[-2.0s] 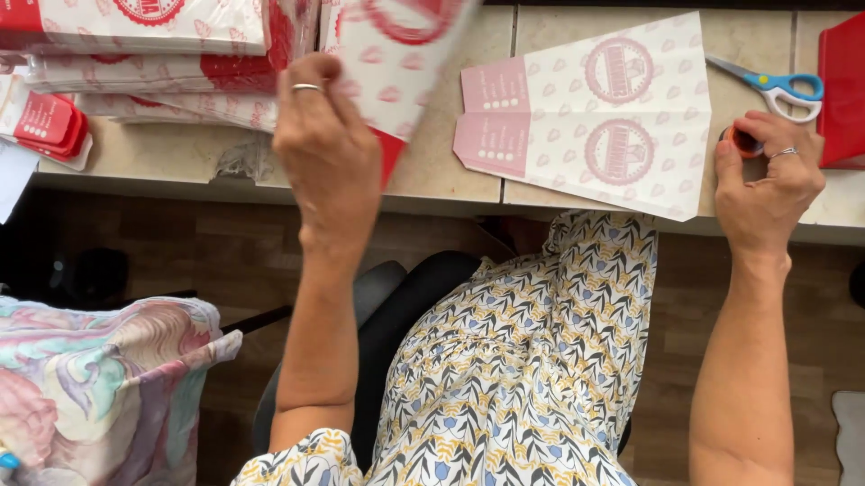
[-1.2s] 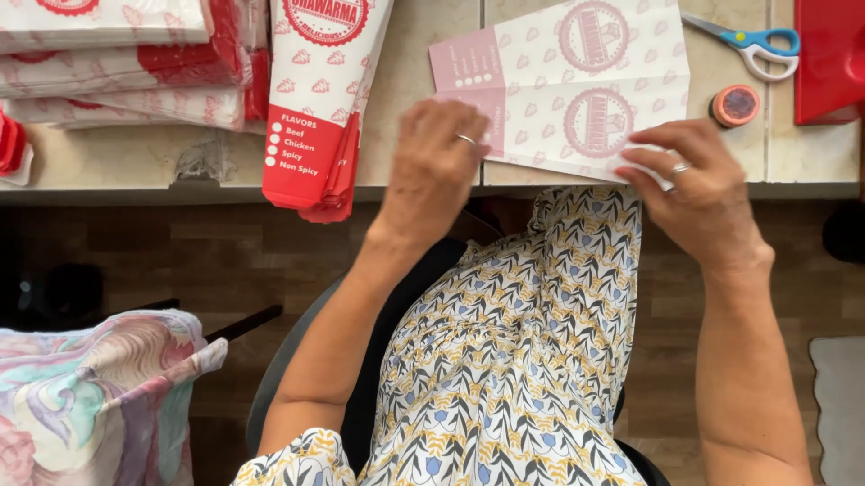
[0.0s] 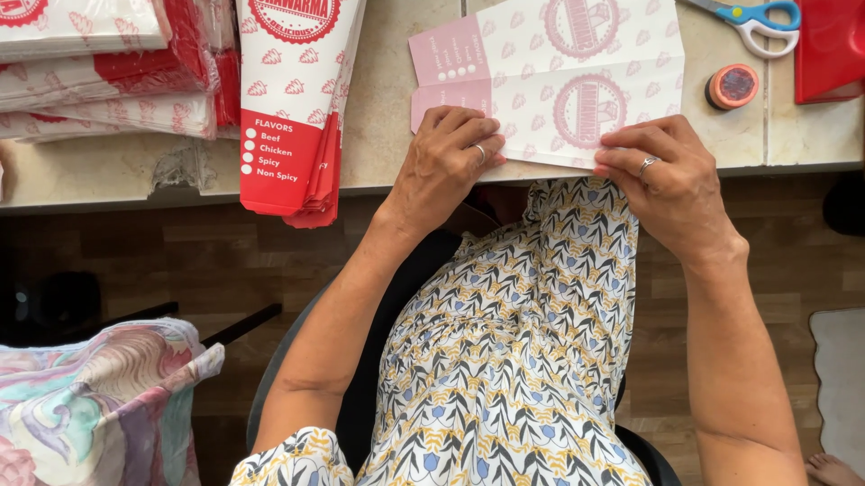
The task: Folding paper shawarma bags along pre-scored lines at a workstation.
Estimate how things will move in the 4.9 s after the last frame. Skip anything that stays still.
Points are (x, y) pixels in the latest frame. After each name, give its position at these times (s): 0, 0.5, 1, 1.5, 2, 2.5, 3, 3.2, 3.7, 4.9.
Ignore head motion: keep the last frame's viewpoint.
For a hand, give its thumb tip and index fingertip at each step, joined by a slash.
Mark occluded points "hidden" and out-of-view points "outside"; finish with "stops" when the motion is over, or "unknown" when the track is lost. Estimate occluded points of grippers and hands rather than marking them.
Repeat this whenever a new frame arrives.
left hand: (503, 150)/(497, 142) (505, 151)/(496, 141) (505, 151)/(498, 139) (505, 151)/(500, 137) (504, 141)/(495, 138) (503, 137)/(492, 137) (479, 145)/(468, 137) (443, 142)/(429, 138) (446, 141)/(431, 136) (435, 121)/(421, 130)
right hand: (592, 162)/(601, 154) (596, 155)/(603, 153) (599, 152)/(602, 153) (599, 153)/(599, 154) (578, 156)/(592, 152) (562, 155)/(578, 149) (507, 145)/(515, 150) (506, 146)/(515, 150) (498, 144)/(506, 145) (504, 138)/(511, 132)

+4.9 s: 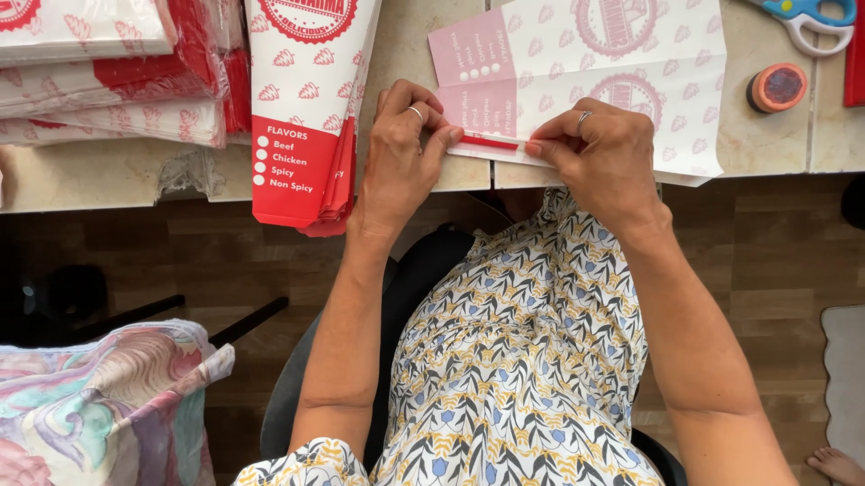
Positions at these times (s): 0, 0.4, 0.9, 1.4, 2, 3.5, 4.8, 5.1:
left hand: (454, 126)/(439, 135) (457, 125)/(440, 135) (451, 124)/(454, 130) (486, 162)/(494, 137) (529, 196)/(528, 136) (519, 222)/(576, 140) (511, 221)/(569, 144) (507, 221)/(568, 144)
right hand: (528, 143)/(535, 137) (525, 146)/(540, 138) (538, 144)/(541, 136) (529, 142)/(550, 136) (556, 140)/(570, 133) (613, 150)/(632, 149) (630, 156)/(661, 154) (650, 156)/(672, 154)

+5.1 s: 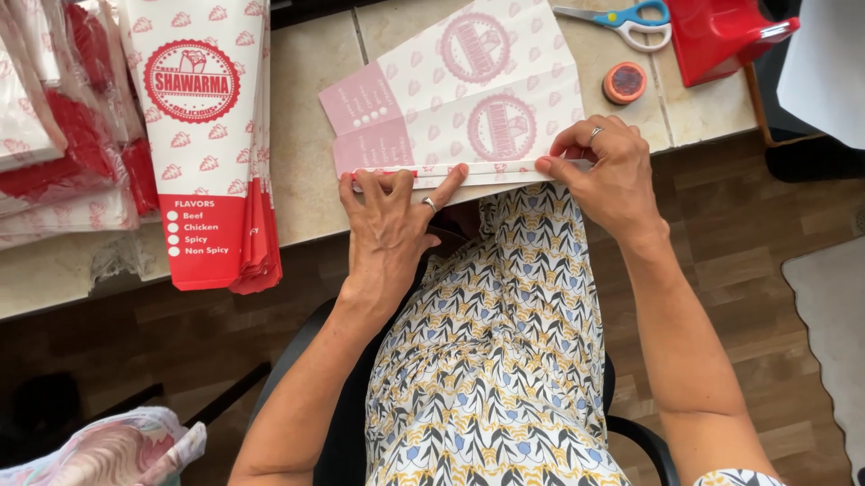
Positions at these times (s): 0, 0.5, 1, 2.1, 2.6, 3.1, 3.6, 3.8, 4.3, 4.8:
red and white shawarma paper bag: (457, 100) (457, 101) (460, 99) (456, 100) (440, 100) (435, 96) (438, 103) (438, 104) (438, 104) (445, 102)
orange bottle cap: (624, 82) (624, 82) (618, 84) (559, 159) (453, 170) (404, 164) (376, 166) (316, 176) (330, 165) (300, 159)
left hand: (433, 244)/(461, 166) (434, 243)/(460, 165) (443, 239)/(466, 164) (444, 227)/(465, 163) (398, 190)/(402, 171) (426, 213)/(403, 160) (400, 172)/(384, 164) (332, 177)/(315, 170) (344, 169)/(335, 149) (351, 195)/(362, 157)
right hand: (536, 163)/(553, 158) (572, 156)/(581, 142) (601, 90)/(606, 85) (535, 166)/(546, 152) (443, 185)/(442, 155) (424, 181)/(433, 148) (465, 182)/(468, 172) (465, 181)/(466, 170) (466, 175)/(464, 176) (460, 166)/(469, 171)

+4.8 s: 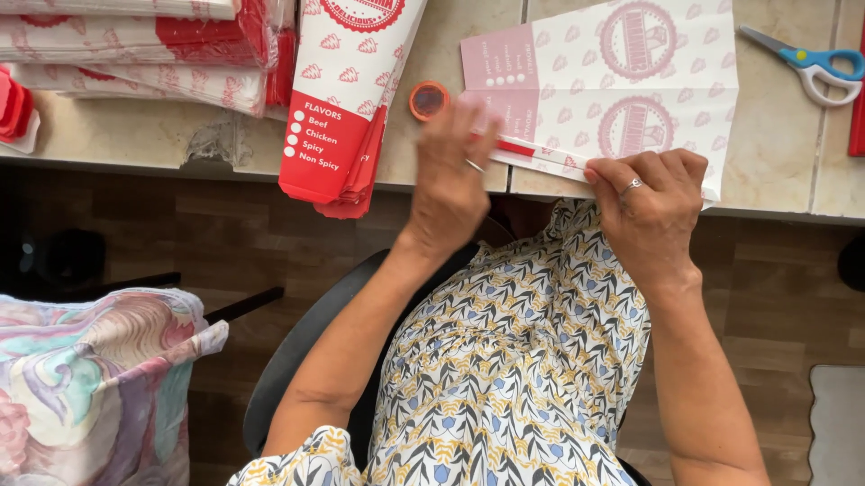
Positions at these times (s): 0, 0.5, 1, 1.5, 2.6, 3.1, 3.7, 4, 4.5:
red and white shawarma paper bag: (600, 89) (604, 79) (602, 73) (601, 69) (607, 112) stops
left hand: (466, 154)/(495, 119) (555, 194)/(553, 167) (576, 191)/(558, 141) (574, 189)/(557, 140) (506, 119)/(504, 133) (508, 117)/(511, 119) (513, 107)/(507, 123) (514, 118)/(529, 116) (554, 159)/(549, 136)
right hand: (587, 160)/(596, 168) (577, 139)/(595, 155) (618, 25)/(618, 12) outside/(618, 2) (591, 149)/(590, 151) (646, 166)/(646, 167) (643, 166)/(650, 170) (655, 169)/(655, 168) (629, 196)/(644, 172)

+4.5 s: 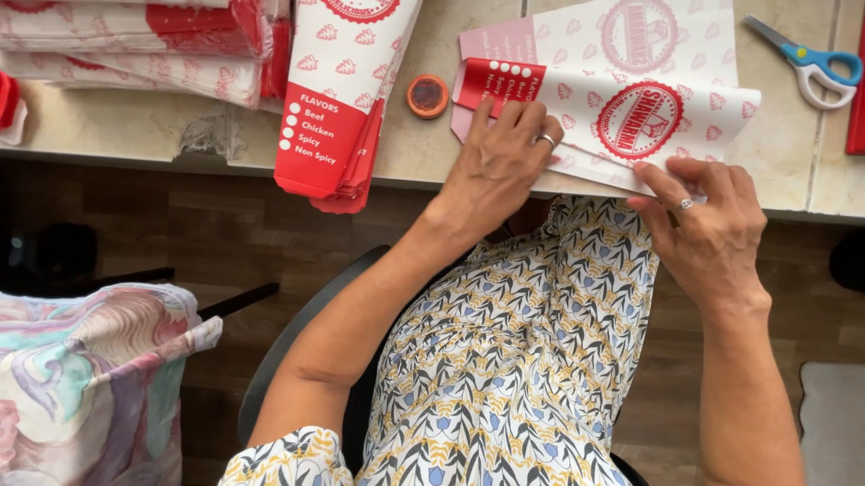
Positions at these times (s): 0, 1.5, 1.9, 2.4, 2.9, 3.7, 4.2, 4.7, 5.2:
orange bottle cap: (427, 96) (488, 67) (647, 87) (520, 69) (781, 120) (796, 119) (654, 88) (546, 64) (786, 121)
left hand: (553, 155)/(549, 131) (565, 207)/(587, 142) (563, 212)/(589, 140) (565, 213)/(594, 141) (562, 215)/(592, 141) (601, 224)/(595, 140) (556, 173)/(633, 160) (570, 176)/(639, 162) (591, 156)/(637, 147)
right hand: (629, 192)/(643, 169) (481, 70)/(475, 59) (634, 99)/(636, 74) (506, 84)/(502, 66) (763, 127)/(783, 98) (746, 150)/(750, 154) (632, 105)/(638, 82) (533, 88)/(527, 56) (767, 117)/(779, 102)

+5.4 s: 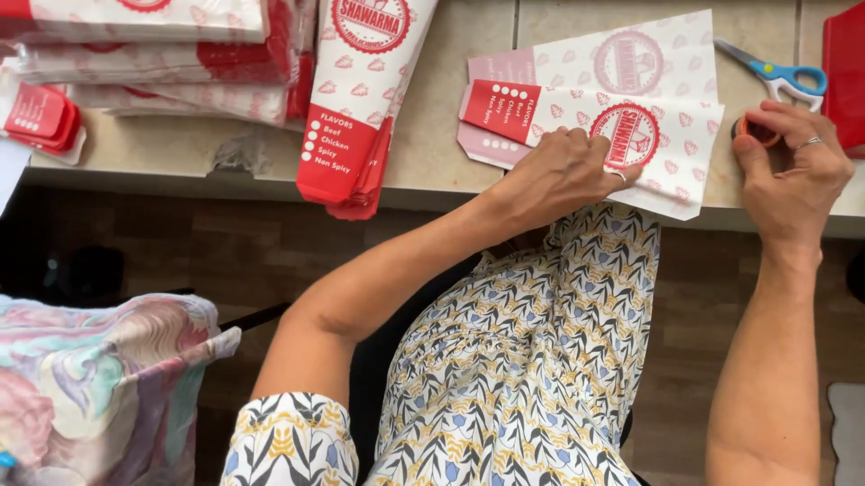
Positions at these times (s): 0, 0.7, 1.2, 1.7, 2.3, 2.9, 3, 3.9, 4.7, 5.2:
red and white shawarma paper bag: (595, 131) (356, 67) (356, 56) stops
left hand: (577, 153)/(640, 157) (396, 112)/(353, 55) (462, 121)/(452, 77) (545, 172)/(543, 166) (548, 163)/(546, 157) (549, 166)/(546, 156) (548, 168)/(545, 156) (551, 163)/(545, 156) (554, 153)/(536, 153) (507, 161)/(502, 146)
right hand: (742, 132)/(756, 111) (741, 124)/(756, 113) (743, 132)/(760, 125) (625, 197)/(635, 193) (625, 184)/(639, 181) (627, 185)/(637, 180) (626, 184)/(636, 179) (635, 174)/(641, 175) (560, 159)/(566, 161) (556, 164)/(566, 162)

